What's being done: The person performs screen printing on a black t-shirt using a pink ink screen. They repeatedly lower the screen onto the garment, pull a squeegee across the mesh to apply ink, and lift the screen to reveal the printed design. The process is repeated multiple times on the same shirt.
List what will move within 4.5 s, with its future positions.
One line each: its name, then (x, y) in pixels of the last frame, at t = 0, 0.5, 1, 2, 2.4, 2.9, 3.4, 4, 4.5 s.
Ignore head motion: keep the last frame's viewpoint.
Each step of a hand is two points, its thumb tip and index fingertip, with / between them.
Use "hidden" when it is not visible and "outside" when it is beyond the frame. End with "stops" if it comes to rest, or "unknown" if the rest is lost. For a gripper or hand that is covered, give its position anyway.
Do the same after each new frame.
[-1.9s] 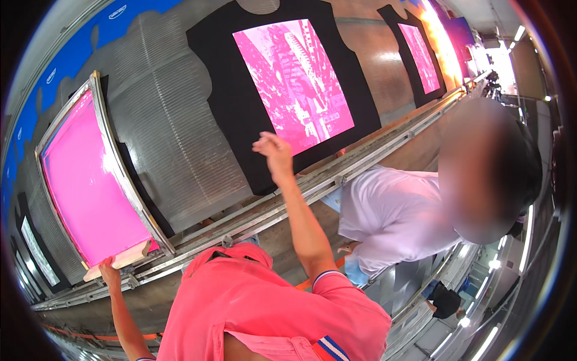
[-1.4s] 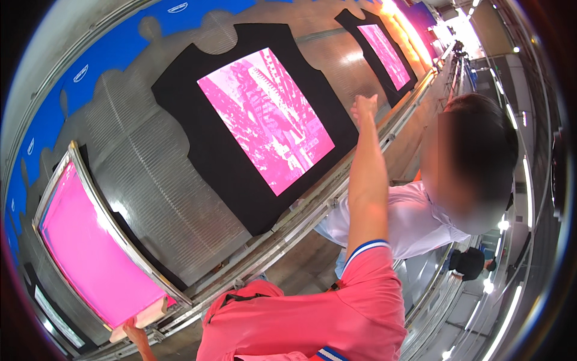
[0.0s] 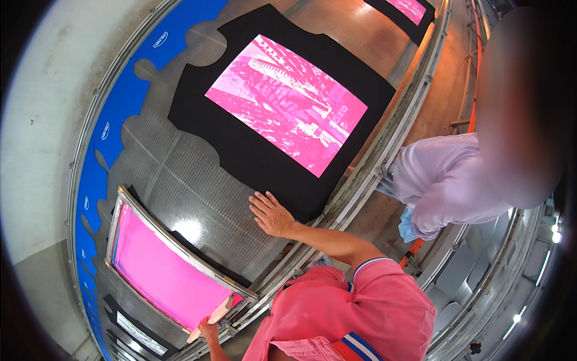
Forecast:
left hand: (215, 319)/(210, 317) (214, 319)/(209, 317) (213, 317)/(210, 316) (216, 312)/(209, 310) (217, 318)/(214, 314) (217, 318)/(214, 314) (221, 322)/(215, 319) (219, 327)/(213, 317) (221, 330)/(211, 313)
right hand: (257, 220)/(252, 206) (258, 220)/(253, 207) (257, 218)/(252, 204) (257, 215)/(253, 201) (260, 221)/(256, 207) (262, 220)/(258, 206) (266, 222)/(261, 212) (265, 26)/(275, 15) (261, 23)/(267, 11)

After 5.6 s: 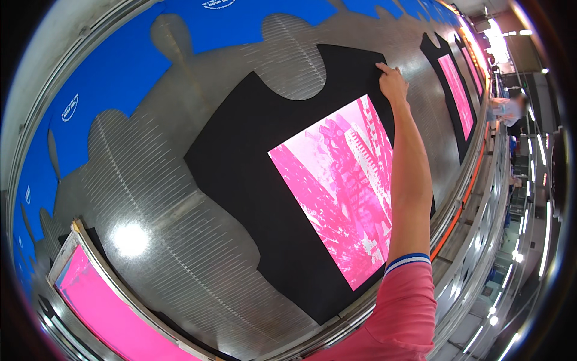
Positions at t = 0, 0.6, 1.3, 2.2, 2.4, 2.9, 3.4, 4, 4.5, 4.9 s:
metal-framed pink printing screen: (117, 311) (117, 311) (117, 311) (137, 308) (136, 304) (144, 314) stops
wooden squeegee: hidden hidden (192, 350) outside outside (127, 331) (76, 278) (124, 330) outside outside
left hand: outside outside outside outside outside (121, 333)/(123, 331) (70, 291)/(68, 287) (109, 335)/(106, 327) outside outside
right hand: (382, 74)/(379, 62) (335, 86)/(322, 68) (207, 339)/(201, 325) (187, 312)/(184, 303) (185, 310)/(184, 301) (149, 327)/(149, 323) (94, 267)/(91, 259) (148, 326)/(140, 320) outside outside

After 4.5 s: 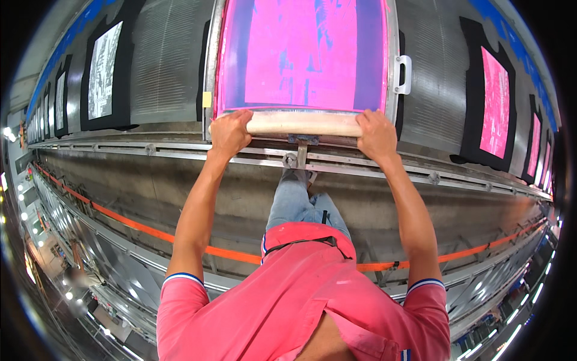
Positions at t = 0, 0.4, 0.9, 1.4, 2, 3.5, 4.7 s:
wooden squeegee: (302, 124) (298, 138) (311, 9) outside (303, 52) (300, 130) (300, 134)
left hand: (243, 124)/(249, 115) (238, 138)/(248, 127) (249, 10)/(260, 8) outside (237, 56)/(250, 45) (277, 134)/(285, 123) (273, 137)/(283, 124)
right hand: (365, 130)/(361, 121) (364, 151)/(357, 134) (375, 17)/(363, 14) outside (372, 62)/(362, 50) (404, 66)/(401, 65) (403, 66)/(400, 63)

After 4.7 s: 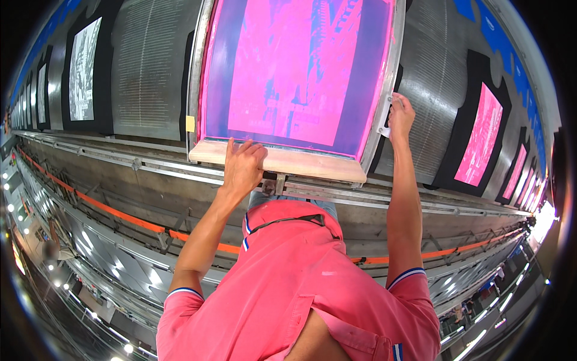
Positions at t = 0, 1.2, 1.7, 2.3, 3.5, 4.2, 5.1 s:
metal-framed pink printing screen: (293, 72) (292, 78) (291, 65) (221, 44) (182, 35) (178, 41) (192, 49)
wooden squeegee: (279, 162) (279, 163) (258, 166) (181, 149) (159, 137) stops
left hand: (254, 163)/(264, 150) (253, 161)/(262, 152) (234, 163)/(244, 153) (161, 152)/(166, 140) (132, 145)/(138, 130) (133, 144)/(138, 130) (143, 144)/(150, 131)
right hand: (394, 99)/(391, 95) (397, 97)/(394, 95) (405, 100)/(403, 97) (311, 62)/(316, 57) (228, 52)/(239, 48) (226, 50)/(238, 47) (254, 53)/(261, 49)

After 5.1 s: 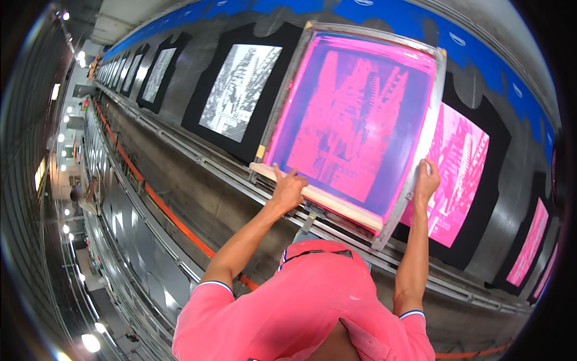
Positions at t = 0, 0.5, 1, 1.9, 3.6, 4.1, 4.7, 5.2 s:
metal-framed pink printing screen: (350, 126) (300, 106) (265, 104) (265, 102) (264, 107) (257, 104) stops
wooden squeegee: (316, 196) (262, 162) (228, 147) (239, 137) (272, 36) (266, 38) (263, 54) (231, 121)
left hand: (296, 193)/(306, 185) (245, 162)/(253, 157) (217, 144)/(224, 142) (223, 135)/(229, 134) (244, 34)/(246, 31) (241, 33)/(244, 32) (236, 51)/(240, 50) (209, 116)/(217, 108)
right hand: (423, 162)/(425, 160) (361, 127)/(363, 127) (313, 112)/(316, 112) (312, 109)/(319, 111) (311, 128)/(314, 139) (311, 45)/(311, 31) (307, 59)/(306, 55) (268, 135)/(267, 128)

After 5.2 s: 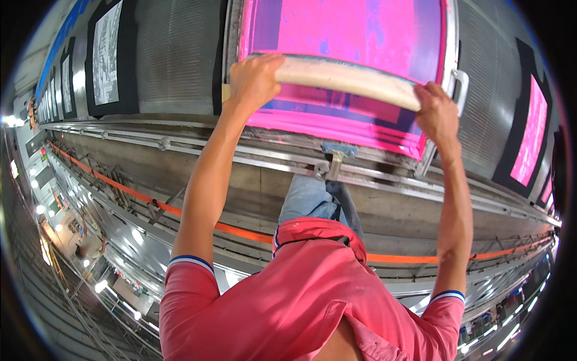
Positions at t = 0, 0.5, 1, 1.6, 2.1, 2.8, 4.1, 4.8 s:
metal-framed pink printing screen: (343, 54) (343, 54) (343, 54) (343, 54) (343, 54) (343, 54) (345, 35) (298, 16)
wooden squeegee: (338, 79) (342, 140) (337, 153) outside outside (340, 112) (335, 138) (277, 133)
left hand: (269, 77)/(283, 58) (265, 132)/(279, 115) (259, 143)/(272, 126) outside outside (253, 107)/(272, 86) (300, 137)/(311, 120) (234, 136)/(247, 117)
right hand: (424, 104)/(417, 91) (402, 157)/(405, 142) (404, 171)/(401, 158) outside outside (410, 127)/(407, 121) (459, 74)/(454, 71) (436, 40)/(436, 43)

